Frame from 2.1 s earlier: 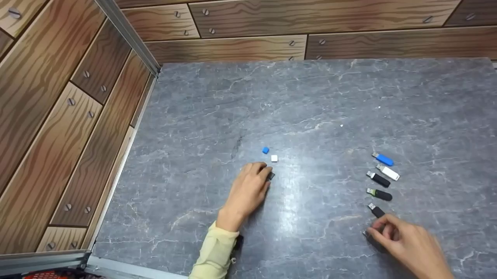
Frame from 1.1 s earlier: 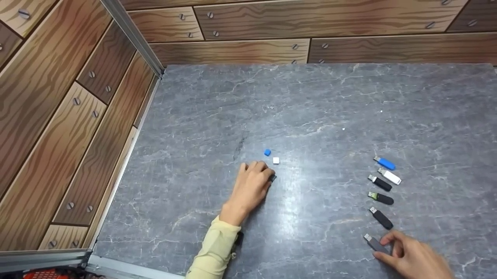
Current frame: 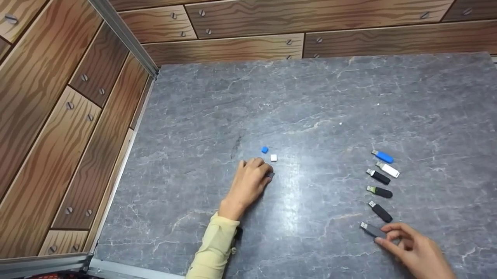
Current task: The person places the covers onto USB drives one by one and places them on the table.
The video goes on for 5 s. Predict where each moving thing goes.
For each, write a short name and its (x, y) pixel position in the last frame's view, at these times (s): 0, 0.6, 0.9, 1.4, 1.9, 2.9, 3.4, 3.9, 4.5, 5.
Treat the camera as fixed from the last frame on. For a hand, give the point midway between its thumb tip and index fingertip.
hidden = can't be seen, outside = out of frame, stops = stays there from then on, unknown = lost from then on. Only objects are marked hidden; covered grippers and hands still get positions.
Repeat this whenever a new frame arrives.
gray USB drive: (373, 230) (369, 227) (366, 224) (357, 221) (350, 218) (326, 196) (321, 193) (316, 194) (311, 194) (310, 195)
gray USB cap: (270, 175) (271, 174) (273, 173) (280, 171) (285, 177) (289, 181) (290, 185) (293, 191) (297, 194) (299, 194)
left hand: (278, 177) (279, 177) (281, 176) (287, 175) (292, 179) (295, 185) (296, 189) (299, 195) (303, 197) (304, 198)
right hand: (380, 234) (377, 231) (374, 228) (366, 225) (358, 220) (337, 201) (331, 197) (327, 198) (322, 197) (320, 198)

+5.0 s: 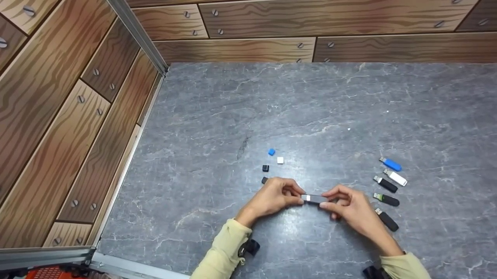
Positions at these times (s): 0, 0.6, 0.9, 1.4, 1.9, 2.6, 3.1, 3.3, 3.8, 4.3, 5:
left hand: (309, 202) (309, 202) (309, 202) (309, 201) (310, 202) (310, 203) (309, 203) (310, 203) (306, 200) (287, 184) (274, 183)
right hand: (326, 203) (324, 204) (324, 204) (322, 204) (322, 203) (322, 205) (322, 205) (322, 204) (325, 202) (332, 204) (348, 203)

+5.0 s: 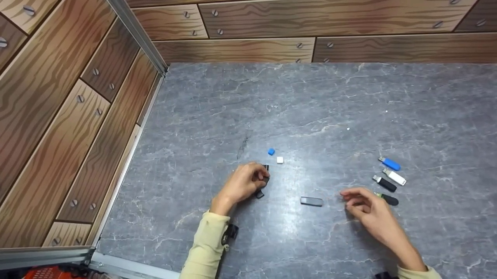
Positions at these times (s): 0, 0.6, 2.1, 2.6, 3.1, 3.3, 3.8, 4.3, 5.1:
black USB drive: hidden hidden (386, 218) (381, 210) (368, 203) (361, 202) (348, 195) (337, 192) (325, 187)
black USB cap: (266, 181) (266, 180) (266, 180) (269, 180) (275, 181) (278, 182) (285, 183) (291, 182) (302, 182)
left hand: (273, 182) (274, 183) (274, 183) (277, 183) (283, 185) (286, 186) (292, 188) (298, 186) (307, 185)
right hand: (348, 202) (367, 205) (391, 223) (386, 216) (374, 208) (369, 207) (356, 199) (345, 193) (335, 189)

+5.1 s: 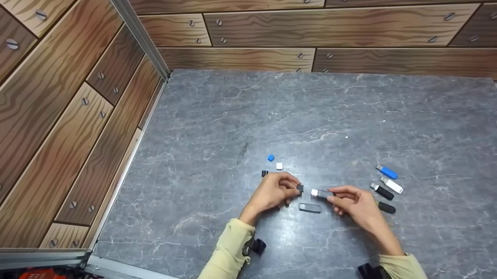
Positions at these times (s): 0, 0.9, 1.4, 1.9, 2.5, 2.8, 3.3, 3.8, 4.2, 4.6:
black USB drive: (323, 194) (318, 193) (316, 192) (317, 191) (315, 191) (315, 191) (313, 193) stops
right hand: (333, 196) (327, 195) (326, 195) (327, 194) (326, 194) (325, 194) (324, 197) (322, 198) (323, 198) (328, 192)

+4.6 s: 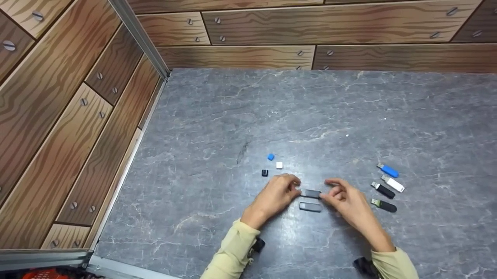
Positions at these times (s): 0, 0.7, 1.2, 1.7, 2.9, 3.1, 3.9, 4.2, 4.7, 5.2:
black and green USB drive: (384, 205) hidden hidden (384, 205) (369, 197) (363, 194) (340, 193) (334, 195) (325, 198) (322, 200)
black USB cap: (258, 199) (258, 199) (260, 198) (260, 198) (275, 190) (277, 186) (291, 187) (298, 190) (309, 197) (310, 198)
left hand: (306, 189) (275, 189) (268, 202) (267, 202) (281, 195) (282, 191) (295, 189) (302, 193) (311, 200) (313, 200)
right hand: (328, 191) (353, 190) (375, 194) (390, 205) (375, 200) (369, 197) (346, 197) (342, 199) (334, 201) (330, 201)

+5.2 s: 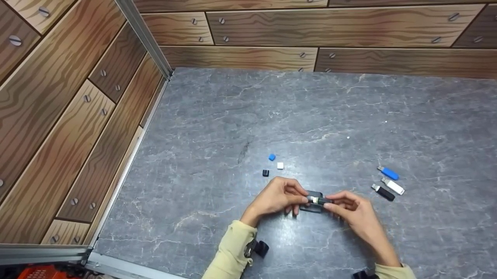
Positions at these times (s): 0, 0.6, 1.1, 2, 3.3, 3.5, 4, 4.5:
black and green USB drive: (322, 201) (320, 201) (320, 199) (316, 186) (313, 184) stops
black USB cap: (310, 199) (312, 200) (312, 197) (307, 185) stops
left hand: (313, 201) (315, 202) (315, 199) (311, 188) (308, 183) (305, 182) (281, 172) (274, 174)
right hand: (330, 202) (328, 204) (328, 201) (329, 190) (326, 186) (332, 186) (355, 190) (372, 191)

